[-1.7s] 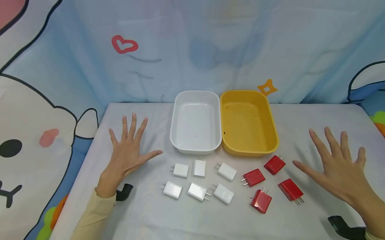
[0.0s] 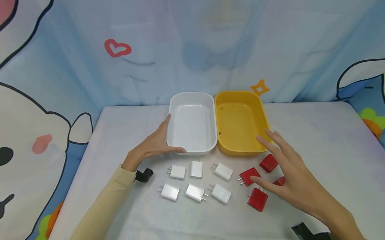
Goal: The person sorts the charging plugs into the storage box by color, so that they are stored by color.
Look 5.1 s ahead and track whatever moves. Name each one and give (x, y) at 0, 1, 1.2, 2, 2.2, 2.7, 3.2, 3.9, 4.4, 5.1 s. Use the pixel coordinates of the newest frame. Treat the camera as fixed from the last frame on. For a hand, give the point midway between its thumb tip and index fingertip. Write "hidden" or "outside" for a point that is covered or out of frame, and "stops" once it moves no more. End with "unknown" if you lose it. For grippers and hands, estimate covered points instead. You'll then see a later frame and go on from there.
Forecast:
white charging plug: (221, 194) (221, 193) (221, 193) (223, 192) (225, 174) (195, 132) (183, 137) (181, 142) stops
right hand: (263, 158) (228, 193) (229, 193) (230, 191) (234, 175) (207, 132) (195, 138) (192, 142) (198, 137) (225, 164)

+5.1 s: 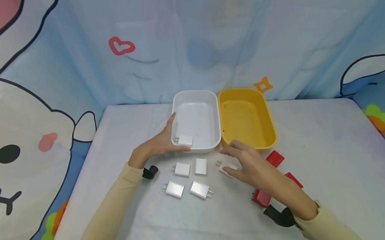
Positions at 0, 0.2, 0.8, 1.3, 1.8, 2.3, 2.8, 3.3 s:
white charging plug: (227, 169) (227, 169) (227, 168) (227, 168) (227, 168) (228, 168) (223, 156) (202, 119)
right hand: (230, 161) (234, 165) (235, 168) (234, 168) (234, 168) (234, 168) (230, 156) (211, 122)

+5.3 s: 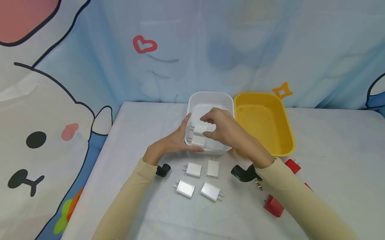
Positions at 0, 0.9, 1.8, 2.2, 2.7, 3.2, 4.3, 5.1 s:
white charging plug: (211, 192) (211, 192) (210, 191) (210, 191) (214, 189) (224, 121) (217, 134) (213, 143)
right hand: (213, 127) (226, 179) (218, 192) (218, 192) (221, 188) (231, 124) (225, 135) (225, 142)

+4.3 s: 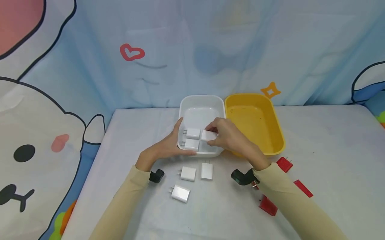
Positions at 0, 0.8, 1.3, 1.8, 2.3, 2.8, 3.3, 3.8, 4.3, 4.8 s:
white charging plug: (209, 136) (206, 145) stops
white charging plug: (207, 171) (207, 171) (207, 171) (207, 171) (207, 171) (207, 173) (207, 176) (209, 176) (213, 177) (213, 125)
right hand: (217, 136) (217, 144) (217, 144) (215, 142) (212, 167) (217, 177) (218, 176) (219, 177) (222, 175) (220, 129)

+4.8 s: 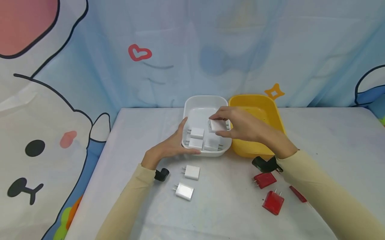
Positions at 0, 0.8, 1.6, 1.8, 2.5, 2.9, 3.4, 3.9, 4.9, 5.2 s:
white charging plug: (218, 125) (213, 131) (213, 134) stops
white charging plug: (185, 192) (185, 192) (185, 192) (185, 192) (185, 192) (182, 191) (183, 190) (183, 191) (205, 152) (209, 123)
right hand: (224, 128) (221, 131) (221, 134) (220, 132) (191, 167) (190, 186) (193, 188) (193, 189) (210, 152) (216, 124)

